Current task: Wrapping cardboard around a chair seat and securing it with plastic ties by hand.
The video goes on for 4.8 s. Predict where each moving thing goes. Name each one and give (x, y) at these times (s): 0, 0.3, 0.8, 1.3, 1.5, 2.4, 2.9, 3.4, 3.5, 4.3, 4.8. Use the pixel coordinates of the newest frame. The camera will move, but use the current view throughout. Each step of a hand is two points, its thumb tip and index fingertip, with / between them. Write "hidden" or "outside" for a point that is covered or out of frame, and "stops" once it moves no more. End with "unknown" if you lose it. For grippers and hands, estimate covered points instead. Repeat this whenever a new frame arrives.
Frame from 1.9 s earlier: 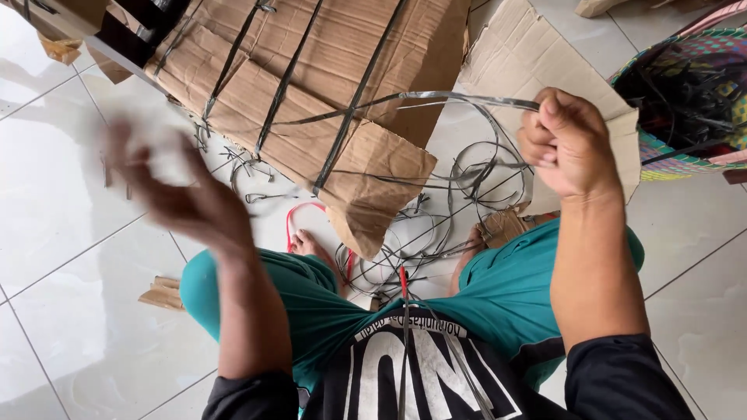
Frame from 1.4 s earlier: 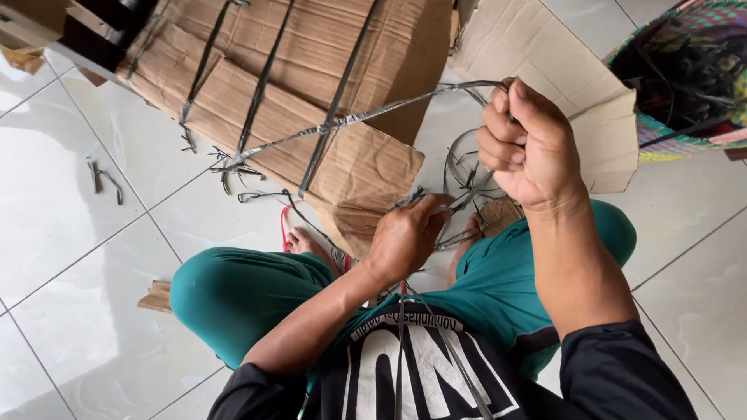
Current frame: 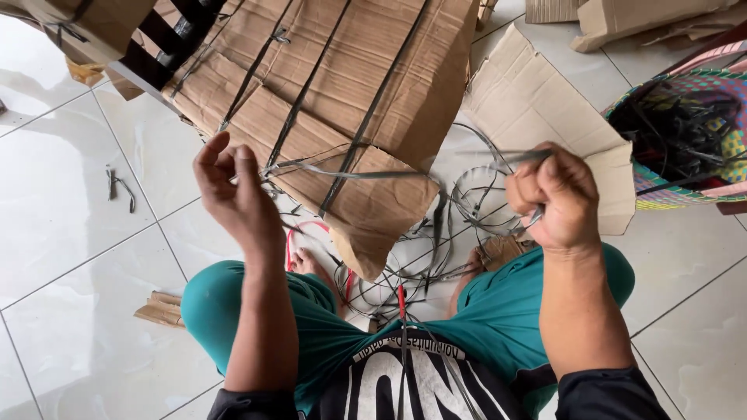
long black plastic tie: (391, 175) (447, 201) (444, 206) (376, 186) (383, 184) (395, 148) (412, 189) (426, 138) (426, 135) (398, 229) (380, 237)
left hand: (252, 145)/(229, 134) (423, 232)/(413, 252) (382, 179)/(429, 185) (296, 157)/(345, 176) (312, 154)/(359, 177) (250, 146)/(280, 138) (363, 171)/(398, 168) (234, 156)/(255, 157) (214, 161)/(230, 159) (400, 244)/(393, 275) (396, 291)/(378, 310)
right hand: (549, 162)/(524, 174) (522, 177)/(500, 188) (550, 195)/(528, 211) (515, 168)/(525, 117) (467, 204)/(494, 120) (536, 148)/(523, 168) (494, 197)/(480, 221) (605, 119)/(601, 132) (631, 116)/(628, 128) (469, 155)/(465, 126) (377, 253)/(372, 250)

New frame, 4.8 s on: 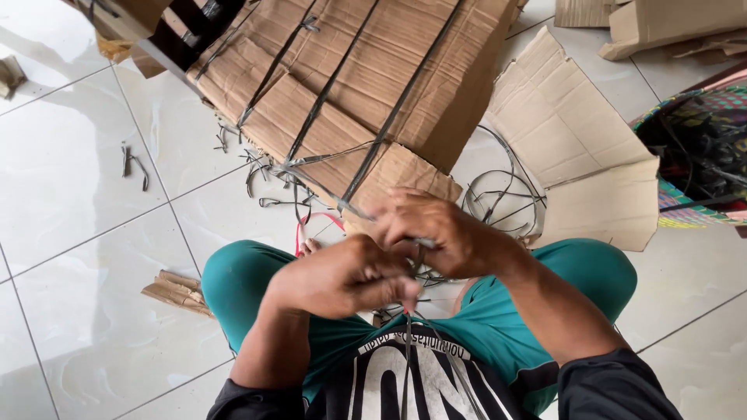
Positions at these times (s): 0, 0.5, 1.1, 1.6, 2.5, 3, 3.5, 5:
long black plastic tie: (397, 233) (393, 129) (461, 97) (466, 107) (443, 171) (427, 190) (327, 232) (524, 94)
left hand: (410, 290)/(389, 307) (108, 165)/(133, 164) (340, 199)/(329, 144) (442, 341)/(464, 340) (164, 189)/(198, 200) (65, 227)/(92, 221) (57, 264)/(108, 247) (309, 49)/(324, 33)
right hand: (392, 249)/(386, 246) (663, 123)/(640, 144) (724, 163)/(725, 165) (737, 126)/(733, 119) (702, 157)/(686, 157) unknown

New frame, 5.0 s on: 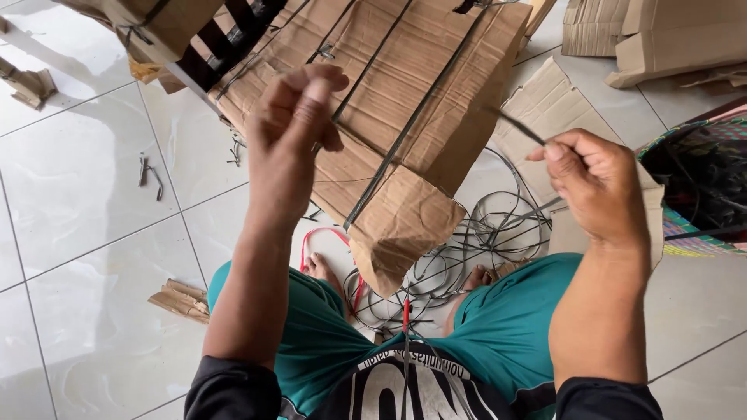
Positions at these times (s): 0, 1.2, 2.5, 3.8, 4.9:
long black plastic tie: (525, 131) (401, 157) (428, 175) (254, 100) (274, 95)
left hand: (320, 91)/(335, 74) (372, 154)/(379, 142) (417, 179)/(415, 186) (257, 126)/(272, 128) (275, 115)/(288, 105)
right hand: (547, 152)/(535, 158) (434, 170)/(441, 177) (447, 180)/(425, 184) (240, 76)/(244, 83) (242, 67)/(241, 71)

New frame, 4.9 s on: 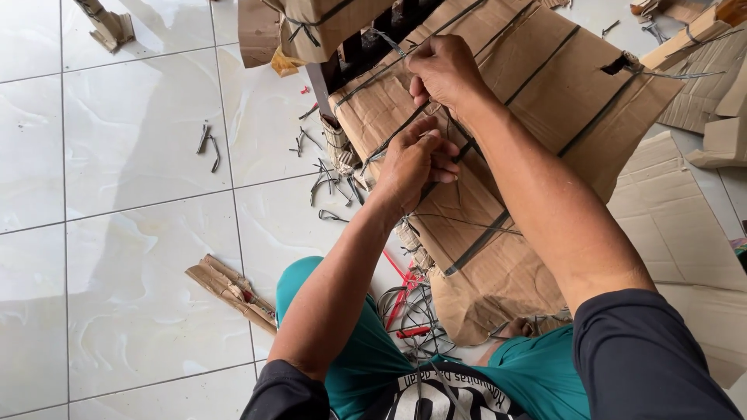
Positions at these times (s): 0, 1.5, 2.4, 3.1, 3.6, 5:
long black plastic tie: (434, 107) (430, 120) (446, 117) (430, 135) (429, 121) (543, 130)
left hand: (433, 132)/(439, 119) (444, 134)/(458, 139) (438, 119)/(450, 126) (388, 103)/(398, 100) (344, 116)/(355, 120) (306, 95)/(326, 86)
right hand: (413, 66)/(410, 69) (412, 48)/(409, 55) (401, 63)/(397, 53) (462, 168)/(456, 151) (431, 128)/(427, 109) (517, 295)/(506, 287)

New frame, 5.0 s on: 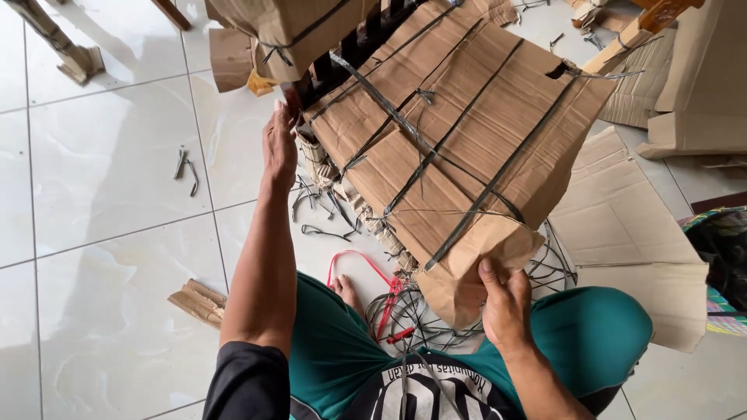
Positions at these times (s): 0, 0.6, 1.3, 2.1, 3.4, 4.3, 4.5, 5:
cardboard-wrapped wooden chair: (434, 131) (492, 112) (502, 106) (487, 114) stops
long black plastic tie: (411, 131) (411, 131) (411, 131) (487, 93) (450, 100) (457, 122) stops
left hand: (276, 106)/(295, 100) (356, 155)/(368, 146) (376, 99)/(352, 58) (348, 184)/(347, 183) (306, 167)/(312, 165) (328, 140)/(334, 137) (327, 130)/(338, 131) (329, 134)/(342, 117)
right hand: (485, 265)/(476, 261) (615, 197)/(611, 188) (624, 199)/(617, 185) (656, 201)/(682, 190) (396, 219)/(390, 222) (407, 255)/(400, 259) stops

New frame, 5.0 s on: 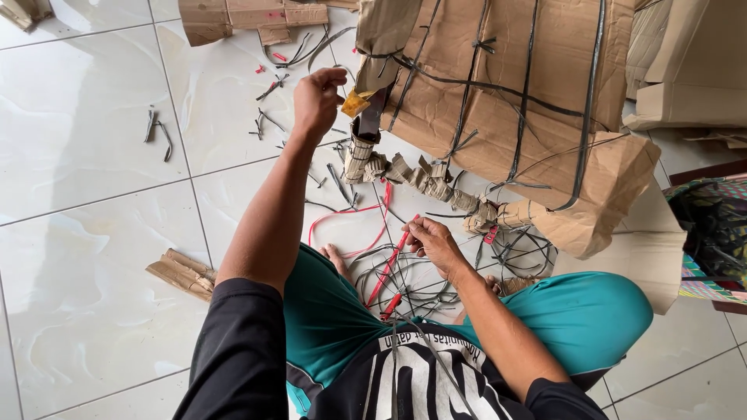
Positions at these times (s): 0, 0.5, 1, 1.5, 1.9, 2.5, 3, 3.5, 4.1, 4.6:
long black plastic tie: (470, 83) (472, 80) (466, 78) (469, 75) (475, 70) (471, 66) (475, 69) (391, 131) (460, 170) (474, 183)
left hand: (331, 91)/(346, 74) (339, 93)/(347, 90) (333, 105)/(344, 103) (359, 101)/(362, 90) (350, 92)/(357, 90) (358, 86)/(366, 77) (357, 88)/(364, 80) (363, 92)/(368, 85) (418, 188)/(402, 196) (506, 208)/(508, 211)
right hand: (411, 228)/(404, 232) (416, 222)/(410, 226) (415, 223)/(410, 227) (414, 228)/(407, 232) (416, 226)/(410, 230) (416, 230)/(411, 233) (412, 176)/(421, 159) (394, 142)/(386, 152) (502, 223)/(488, 223) (508, 230)/(496, 232)

